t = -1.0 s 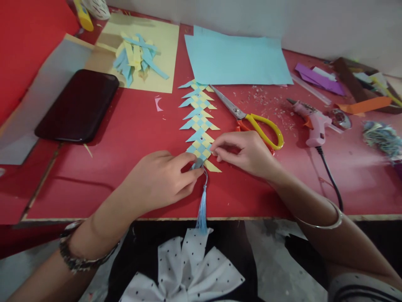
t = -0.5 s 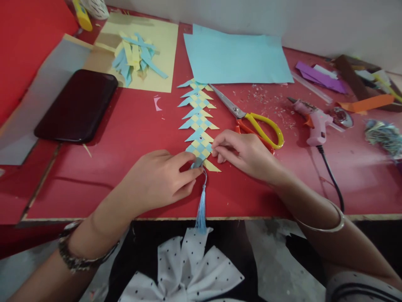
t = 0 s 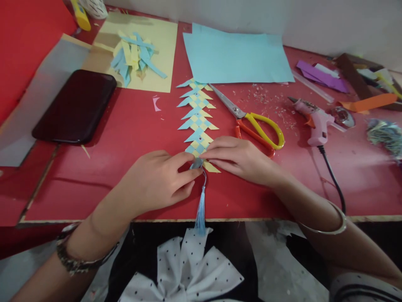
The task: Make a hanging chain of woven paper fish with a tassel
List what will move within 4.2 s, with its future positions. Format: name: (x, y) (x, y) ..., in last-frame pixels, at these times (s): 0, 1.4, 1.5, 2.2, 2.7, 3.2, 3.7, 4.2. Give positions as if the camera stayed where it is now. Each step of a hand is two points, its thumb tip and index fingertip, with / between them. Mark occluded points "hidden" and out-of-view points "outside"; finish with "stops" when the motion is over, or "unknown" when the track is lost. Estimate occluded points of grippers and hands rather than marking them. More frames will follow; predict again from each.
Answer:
woven blue and yellow paper fish chain with tassel: (198, 125) (198, 124) (199, 124) (201, 129) (200, 128) (200, 127) (207, 123) (198, 125)
left hand: (190, 176)/(196, 172) (191, 178)/(196, 168) (191, 175)/(195, 166) (187, 174)/(196, 172) (182, 147)/(186, 137) (198, 149)/(186, 143) (205, 145)/(196, 127) (202, 112)/(187, 102)
right hand: (212, 160)/(201, 161) (211, 169)/(206, 172) (212, 171)/(206, 172) (220, 155)/(211, 161) (241, 110)/(233, 118) (238, 118)/(232, 123) (240, 121)/(235, 123) (240, 123)/(234, 127)

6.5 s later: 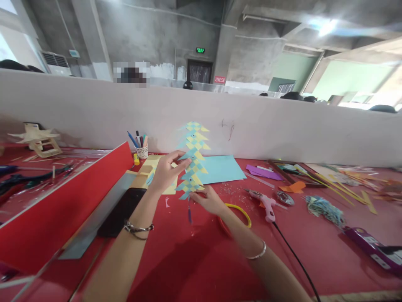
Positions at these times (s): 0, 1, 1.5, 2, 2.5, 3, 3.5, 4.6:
woven blue and yellow paper fish chain with tassel: (193, 161) (198, 166) (192, 163) (202, 168) (225, 165) (232, 164) (232, 160) (221, 168)
left hand: (190, 160)/(189, 162) (194, 167)/(190, 172) (190, 165)/(185, 170) (198, 171)/(193, 175) (209, 191)/(198, 193) (201, 185)/(194, 188) (191, 173)/(185, 177) (202, 200)/(201, 200)
right hand: (190, 194)/(192, 204) (219, 171)/(218, 173) (215, 176)/(216, 175) (225, 158)/(216, 168) (230, 157)/(232, 168) (240, 154)/(239, 162) (237, 157)/(236, 162) (225, 160)/(226, 167)

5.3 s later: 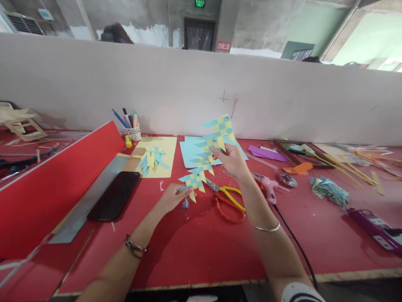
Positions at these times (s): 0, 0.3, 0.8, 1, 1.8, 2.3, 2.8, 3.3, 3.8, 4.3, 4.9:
woven blue and yellow paper fish chain with tassel: (208, 156) (214, 151) (206, 154) (199, 158) (210, 153) (257, 134) (262, 135) (255, 152) stops
light blue paper sheets: (193, 151) (193, 151) (193, 151) (193, 151) (193, 151) (193, 151) (193, 151) (193, 151) (212, 145) stops
left hand: (195, 188)/(186, 201) (192, 184)/(187, 194) (191, 186)/(190, 190) (193, 187)/(192, 192) (193, 187)/(193, 191) (201, 202)/(206, 206) (204, 210)/(208, 213) (201, 208)/(205, 212) (198, 202)/(200, 208) (200, 208)/(201, 213) (201, 211)/(202, 214)
right hand: (212, 148)/(215, 157) (217, 142)/(217, 148) (197, 158)/(194, 163) (191, 167)/(193, 172) (209, 154)/(213, 161) (252, 133)/(254, 138) (258, 129)/(258, 127) (253, 146)/(253, 144) (203, 167)/(199, 158) (200, 162)/(196, 149) (200, 158)/(200, 155)

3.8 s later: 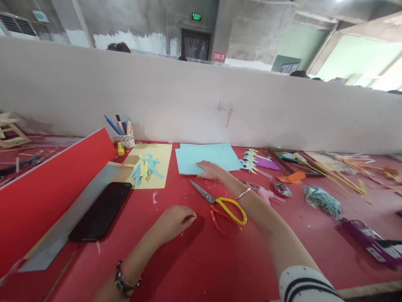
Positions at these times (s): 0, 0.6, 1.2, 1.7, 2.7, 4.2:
left hand: (193, 216)/(195, 222) (195, 222)/(195, 227) (196, 226)/(196, 228) stops
right hand: (198, 177)/(195, 166) (195, 171)/(191, 158) (195, 167)/(196, 163) unknown

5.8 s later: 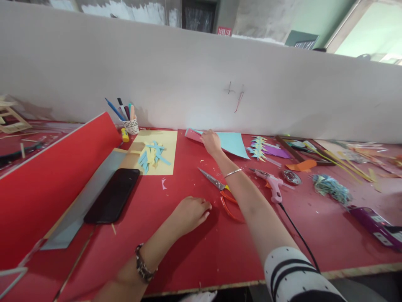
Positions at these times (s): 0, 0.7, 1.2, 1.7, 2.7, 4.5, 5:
light blue paper sheets: (227, 143) (229, 144) (215, 144) stops
pink paper sheet: (194, 136) (194, 134) (193, 138) (197, 132) (196, 215) (171, 246) (176, 243)
left hand: (206, 211)/(207, 212) (206, 212)/(208, 212) (206, 212)/(207, 212) (206, 210)/(207, 213) (176, 226)/(184, 216) (108, 257)/(131, 257) unknown
right hand: (198, 138)/(200, 135) (203, 134)/(198, 133) (201, 138)/(197, 140) (203, 128)/(200, 129) (214, 251)/(207, 255) (196, 160)/(198, 154) (236, 201)/(228, 195)

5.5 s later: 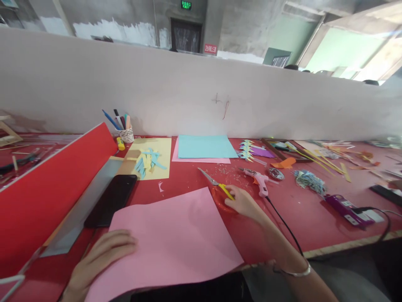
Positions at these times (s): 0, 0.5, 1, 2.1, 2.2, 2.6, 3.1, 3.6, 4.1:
scissors with yellow and red handles: (218, 187) (180, 158) (164, 164) (168, 163) stops
pink paper sheet: (180, 235) (183, 233) (187, 227) (197, 213) (195, 213) (200, 215) (190, 188) (216, 205) (208, 220)
right hand: (227, 200)/(223, 190) (183, 169)/(181, 161) (167, 170)/(165, 168) (206, 195)/(207, 199) (206, 195)/(206, 197) (207, 193)/(208, 198) (228, 174)/(232, 163) (217, 188)/(214, 179) (208, 199)/(202, 197)

